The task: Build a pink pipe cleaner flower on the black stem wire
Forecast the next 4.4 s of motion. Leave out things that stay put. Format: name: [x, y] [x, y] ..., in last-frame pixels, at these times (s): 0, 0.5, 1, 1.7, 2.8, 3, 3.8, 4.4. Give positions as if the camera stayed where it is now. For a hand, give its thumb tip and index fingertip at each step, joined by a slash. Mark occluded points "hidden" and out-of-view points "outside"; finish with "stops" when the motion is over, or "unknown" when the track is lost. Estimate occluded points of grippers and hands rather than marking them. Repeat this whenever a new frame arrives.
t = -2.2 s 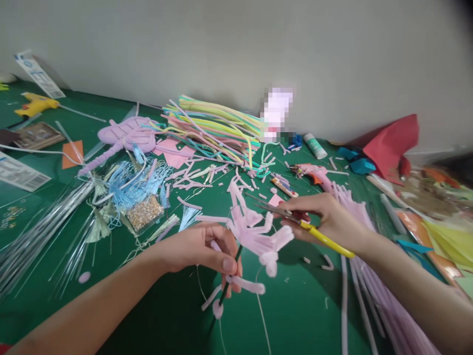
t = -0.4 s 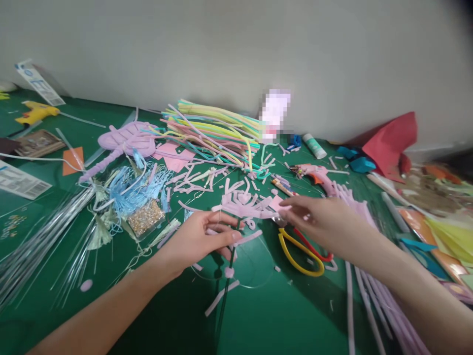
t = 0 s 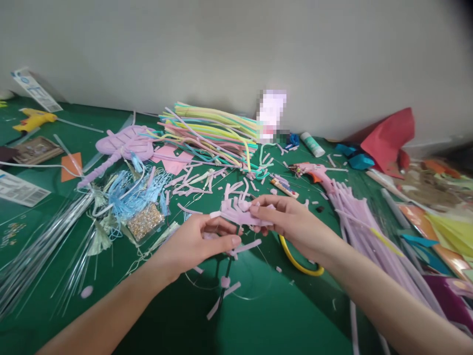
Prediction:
pink pipe cleaner flower on black stem wire: [241, 217] [235, 228] [232, 226] [234, 225] [237, 224] [232, 224] stops
pink hot glue gun: [312, 172] [312, 172] [312, 172] hidden [289, 176] [290, 175] [314, 165] [299, 172]
left hand: [245, 238]/[240, 234] [239, 231]/[233, 214] [239, 222]/[227, 222] [239, 227]/[237, 230] [242, 227]/[239, 223] [234, 218]/[222, 199] [210, 177]/[208, 184] [226, 217]/[210, 203]
right hand: [246, 212]/[250, 217] [240, 230]/[242, 233] [268, 206]/[270, 216] unknown

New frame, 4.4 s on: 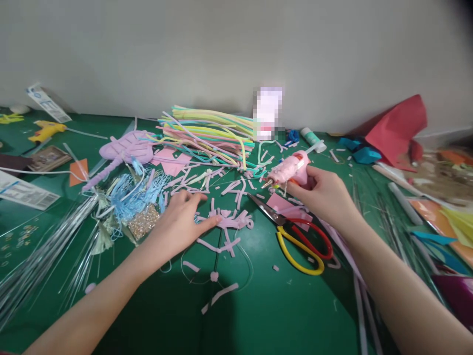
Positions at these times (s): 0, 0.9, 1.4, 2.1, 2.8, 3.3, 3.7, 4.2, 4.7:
pink pipe cleaner flower on black stem wire: [224, 222] [250, 228] [238, 224] [235, 226] [241, 231] [240, 232] [240, 233] [239, 233] [234, 228]
pink hot glue gun: [291, 169] [274, 182] [301, 160] [287, 172] [282, 180] [281, 181] [282, 181] [279, 184] [294, 176]
left hand: [220, 216]/[206, 203] [252, 227]/[243, 218] [243, 225]/[242, 231] [238, 226]/[243, 225] [240, 233]/[247, 237] [241, 234]/[245, 238] [242, 233]/[245, 240] [242, 234]/[246, 239] [240, 232]/[238, 241]
right hand: [283, 183]/[303, 191] [260, 217]/[267, 208] [273, 190]/[294, 182] [275, 190]/[285, 188] [283, 198]/[291, 196] [280, 199]/[285, 196] [280, 200]/[289, 197] [276, 201]/[280, 197] [297, 179]/[307, 174]

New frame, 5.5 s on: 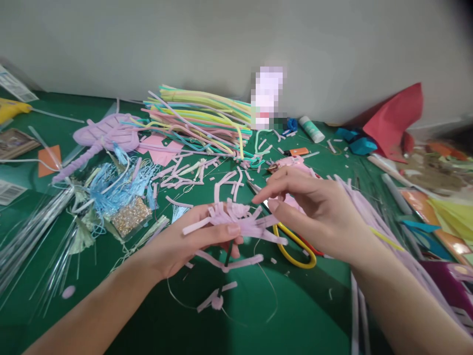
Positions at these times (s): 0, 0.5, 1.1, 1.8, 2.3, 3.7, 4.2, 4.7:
left hand: [244, 230]/[240, 235] [244, 229]/[241, 230] [243, 231]/[240, 236] [245, 231]/[239, 238] [245, 228]/[244, 232] stops
right hand: [269, 204]/[256, 205] [267, 205]/[256, 208] [268, 205]/[260, 210] [268, 181]/[279, 189] [258, 216]/[255, 214] [255, 220]/[256, 213] [258, 217]/[259, 213] [246, 238]/[249, 225]

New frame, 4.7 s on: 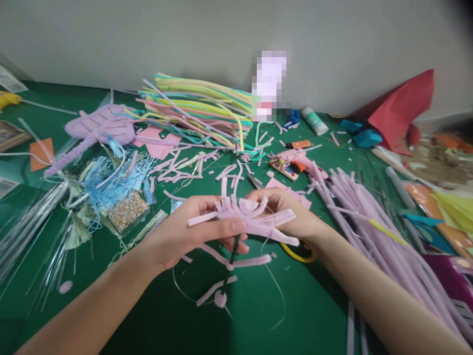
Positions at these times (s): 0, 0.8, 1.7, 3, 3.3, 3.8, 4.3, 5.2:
pink pipe cleaner flower on black stem wire: [242, 219] [236, 216] [243, 219] [258, 227] [258, 227] [259, 228] [260, 228] [256, 224]
pink hot glue gun: [296, 159] [296, 159] [305, 147] [280, 160] [281, 160] [280, 160] [280, 160] [296, 158]
left hand: [247, 229]/[247, 226] [244, 216]/[237, 206] [247, 210]/[238, 212] [264, 221]/[255, 218] [263, 220]/[256, 217] [264, 222]/[258, 219] [265, 222]/[258, 219] [265, 220]/[254, 219]
right hand: [246, 233]/[249, 219] [278, 175]/[280, 175] [303, 159]/[316, 153] [275, 174]/[287, 174] [277, 173]/[291, 174] [275, 174]/[289, 175] [274, 174]/[287, 174] [285, 193]/[279, 190]

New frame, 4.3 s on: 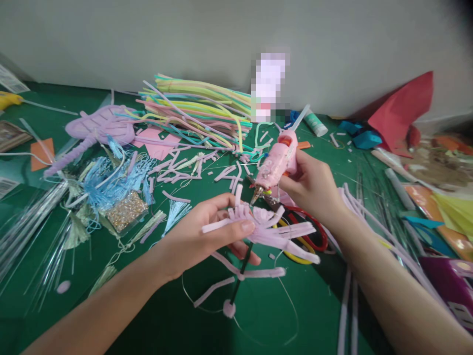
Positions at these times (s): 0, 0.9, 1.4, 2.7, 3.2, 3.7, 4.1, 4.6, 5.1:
pink pipe cleaner flower on black stem wire: [256, 230] [253, 225] [254, 224] [266, 192] [248, 220] [235, 214] stops
pink hot glue gun: [278, 162] [295, 158] stops
left hand: [262, 223]/[255, 220] [262, 221]/[251, 221] [259, 223]/[256, 219] [241, 237]/[260, 212] [248, 231]/[240, 218] [240, 237]/[226, 211] [238, 235]/[229, 207] [240, 228]/[229, 207] [238, 238]/[230, 206]
right hand: [272, 175]/[286, 176] [281, 194]/[276, 191] [255, 214]/[250, 209] [247, 205]/[246, 190] [231, 224]/[224, 210] [243, 219]/[264, 170] [234, 228]/[251, 176] [237, 229]/[246, 181] [237, 224]/[253, 179]

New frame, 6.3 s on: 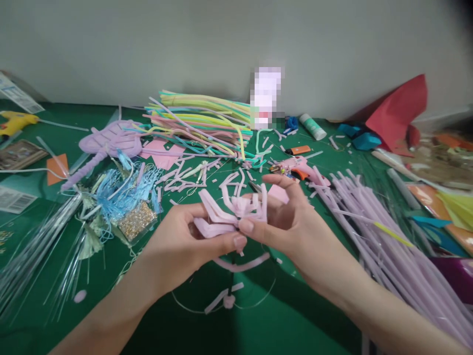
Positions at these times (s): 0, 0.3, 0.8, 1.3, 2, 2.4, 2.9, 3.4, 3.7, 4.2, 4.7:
pink pipe cleaner flower on black stem wire: [239, 221] [239, 224] [243, 227] [244, 231] [244, 229] [247, 232] [268, 234] [243, 210] [238, 219] [251, 221] [259, 222]
left hand: [248, 247]/[243, 226] [248, 254]/[244, 231] [251, 263]/[249, 245] [254, 267]/[253, 246] [254, 256]/[252, 239] [262, 263]/[252, 245] [253, 218]/[249, 202] [244, 214]/[227, 201] [233, 216]/[235, 209] [265, 223]/[253, 224] [266, 223]/[259, 228]
right hand: [242, 222]/[264, 180] [256, 207]/[262, 202] [265, 204]/[259, 210] [261, 215]/[264, 217] [262, 210]/[266, 212] [262, 210]/[264, 213] [258, 206]/[259, 206] [263, 199]/[243, 211] [248, 219]/[247, 219] [258, 225]/[267, 225] [262, 222]/[272, 225]

